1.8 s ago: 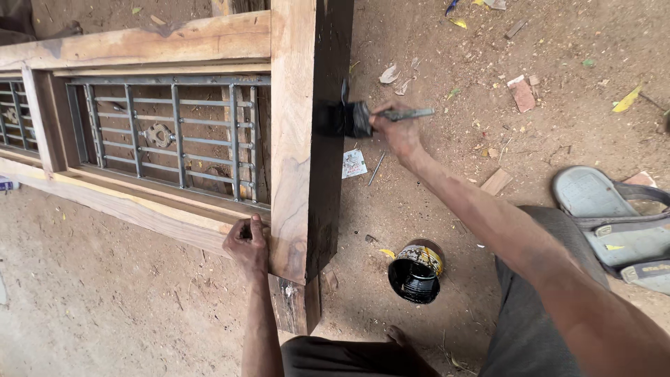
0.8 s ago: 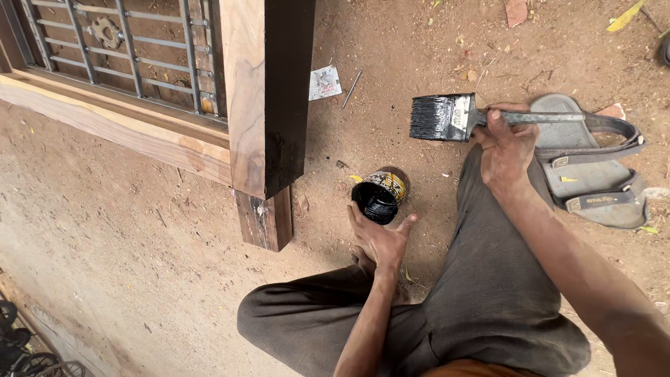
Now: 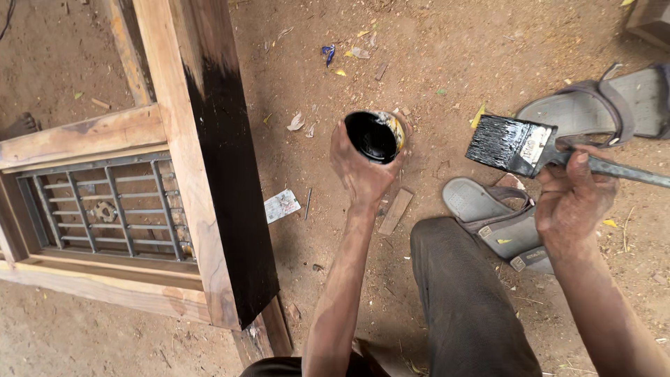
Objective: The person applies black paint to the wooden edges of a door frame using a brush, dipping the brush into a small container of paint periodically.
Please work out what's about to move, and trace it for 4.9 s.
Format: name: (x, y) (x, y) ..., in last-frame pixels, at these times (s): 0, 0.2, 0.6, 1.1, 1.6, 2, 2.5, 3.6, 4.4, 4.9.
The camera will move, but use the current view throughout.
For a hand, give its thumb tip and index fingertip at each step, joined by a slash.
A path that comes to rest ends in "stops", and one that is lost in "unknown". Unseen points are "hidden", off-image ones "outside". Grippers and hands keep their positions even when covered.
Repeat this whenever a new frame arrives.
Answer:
wide paint brush with grey handle: (560, 155) (601, 166) (624, 222) (593, 299) (408, 56) (411, 53) (501, 27) (256, 92) (262, 61) (256, 101)
small can of black paint: (375, 136) (411, 70) (414, 57) stops
left hand: (403, 149)/(340, 123) (443, 94)/(381, 46) (386, 112)/(318, 66) (144, 123)/(100, 118) (155, 70)/(153, 81) (158, 72)/(150, 82) (155, 71)/(155, 85) (150, 70)/(148, 83) (148, 64)/(148, 75) (153, 71)/(154, 83)
right hand: (579, 158)/(582, 157) (623, 167)/(622, 171) (667, 233)/(656, 234) (618, 327)/(620, 312) (408, 64)/(404, 54) (420, 57)/(416, 50) (503, 15)/(513, 14) (258, 93)/(261, 87) (263, 66)/(264, 65) (258, 104)/(260, 101)

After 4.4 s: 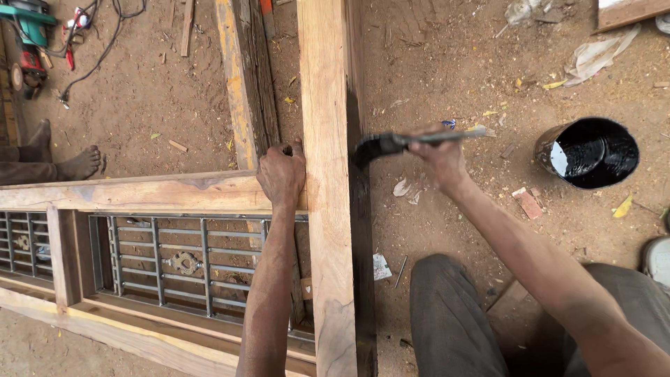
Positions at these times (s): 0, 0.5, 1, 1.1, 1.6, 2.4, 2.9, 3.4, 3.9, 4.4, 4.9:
wide paint brush with grey handle: (410, 141) (408, 182) (441, 21) (412, 48) (402, 70) (414, 38) (416, 136) (416, 181) (426, 86) (412, 162) (421, 298)
right hand: (410, 146)/(412, 146) (410, 186)/(412, 183) (421, 8)/(419, 4) (413, 52)/(422, 46) (396, 69)/(405, 67) (406, 43)/(415, 41) (413, 133)/(418, 128) (410, 180)/(413, 176) (423, 82)/(433, 82) (415, 158)/(422, 157) (420, 290)/(421, 283)

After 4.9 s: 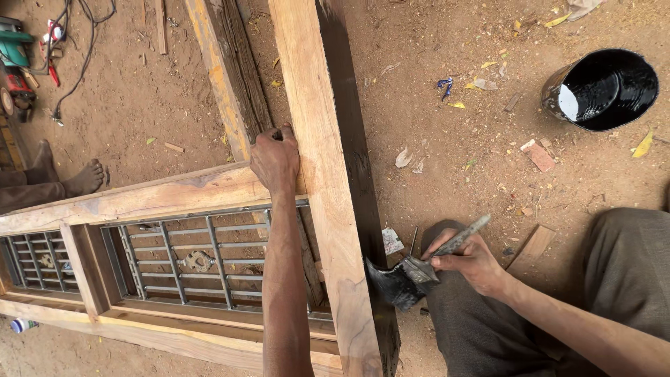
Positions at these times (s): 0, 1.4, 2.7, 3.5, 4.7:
wide paint brush with grey handle: (431, 264) (419, 195) outside outside (379, 3)
left hand: (287, 127)/(275, 134) (285, 121)/(281, 135) (289, 122)/(281, 133) (284, 115)/(287, 134) outside
right hand: (429, 256)/(429, 249) (415, 201)/(417, 196) outside outside (379, 6)/outside

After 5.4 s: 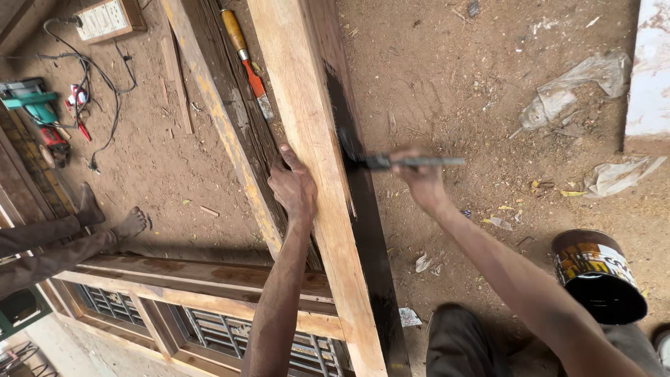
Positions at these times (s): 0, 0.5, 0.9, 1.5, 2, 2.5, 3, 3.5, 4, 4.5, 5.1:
wide paint brush with grey handle: (398, 161) (409, 45) (428, 202) (429, 231) (404, 179) (400, 53) (427, 257) (388, 150) (352, 10) (412, 195) (411, 203)
right hand: (396, 168)/(392, 163) (406, 61)/(409, 56) (421, 197)/(418, 191) (422, 221)/(419, 218) (406, 185)/(408, 176) (408, 76)/(401, 73) (419, 257)/(416, 247) (409, 149)/(396, 148) (363, 18)/(371, 9) (408, 185)/(404, 181) (401, 191)/(400, 191)

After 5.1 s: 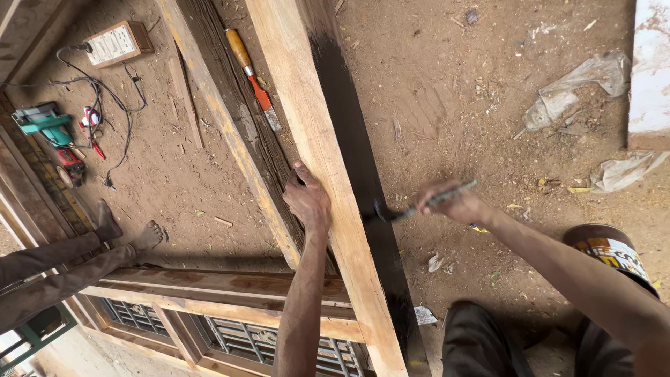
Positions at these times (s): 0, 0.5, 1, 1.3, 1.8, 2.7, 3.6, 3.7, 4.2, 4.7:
wide paint brush with grey handle: (421, 205) (397, 51) (438, 218) (420, 100) (419, 189) hidden (370, 73) (401, 153) (387, 86) (373, 24)
right hand: (411, 194)/(409, 194) (399, 73)/(407, 64) (435, 223)/(437, 220) (419, 104)/(421, 101) (413, 191)/(415, 187) (372, 35)/(379, 28) (378, 82)/(379, 79) (402, 146)/(400, 141) (374, 23)/(384, 7) (377, 19)/(381, 12)

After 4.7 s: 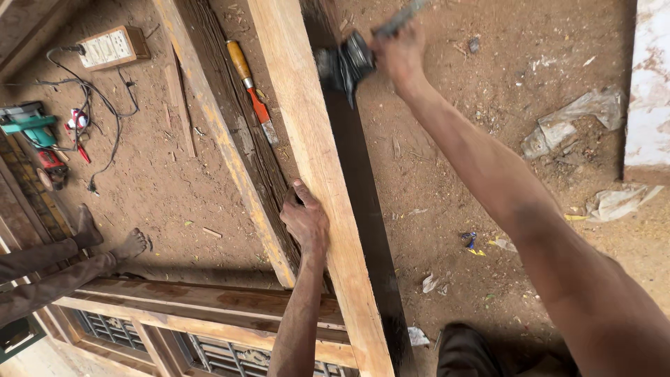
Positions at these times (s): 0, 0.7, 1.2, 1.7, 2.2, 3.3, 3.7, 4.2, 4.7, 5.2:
wide paint brush with grey handle: (377, 42) (390, 51) (413, 159) (367, 41) (346, 4) (441, 336) outside outside outside outside
small can of black paint: (605, 288) (605, 288) (605, 288) (605, 288) (605, 288) (605, 288) (605, 288) (593, 281) (584, 271) (548, 375)
left hand: (298, 177)/(293, 189) (297, 175)/(292, 185) (298, 176)/(294, 187) (297, 176)/(294, 186) (299, 179)/(293, 189) (290, 178)/(275, 181) (425, 270)/(413, 262) (601, 315)/(576, 304) (579, 300)/(555, 286) outside
right hand: (381, 38)/(385, 31) (391, 52)/(397, 40) (404, 150)/(411, 142) (390, 58)/(389, 50) outside/(366, 1) (444, 339)/(453, 339) outside outside outside outside

